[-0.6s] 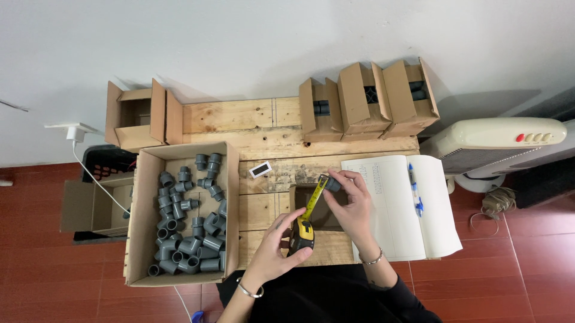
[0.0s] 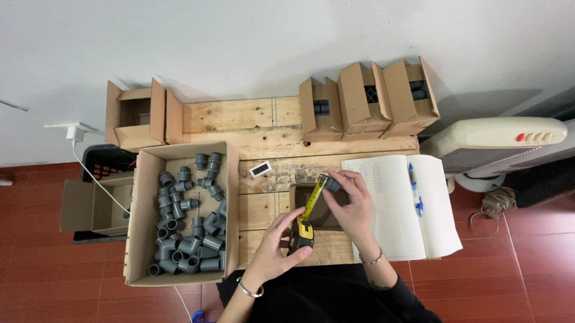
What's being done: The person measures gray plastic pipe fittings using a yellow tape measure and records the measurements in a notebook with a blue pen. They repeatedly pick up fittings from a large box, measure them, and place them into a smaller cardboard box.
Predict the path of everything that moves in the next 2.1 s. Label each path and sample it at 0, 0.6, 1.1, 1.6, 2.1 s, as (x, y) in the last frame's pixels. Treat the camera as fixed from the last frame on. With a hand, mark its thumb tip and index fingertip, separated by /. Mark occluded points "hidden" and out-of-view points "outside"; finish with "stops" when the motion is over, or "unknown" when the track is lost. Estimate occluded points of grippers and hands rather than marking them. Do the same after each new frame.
yellow and black tape measure: (303, 236) (303, 236) (301, 235) (281, 220) (268, 214)
gray plastic pipe fitting: (332, 184) (332, 184) (330, 184) (328, 182) (317, 192)
left hand: (311, 247)/(306, 209) (311, 246)/(306, 210) (311, 247)/(305, 209) (293, 228)/(277, 195) (280, 226)/(268, 200)
right hand: (325, 190)/(330, 170) (325, 190)/(330, 170) (324, 189)/(329, 170) (324, 191)/(330, 178) (315, 201)/(317, 185)

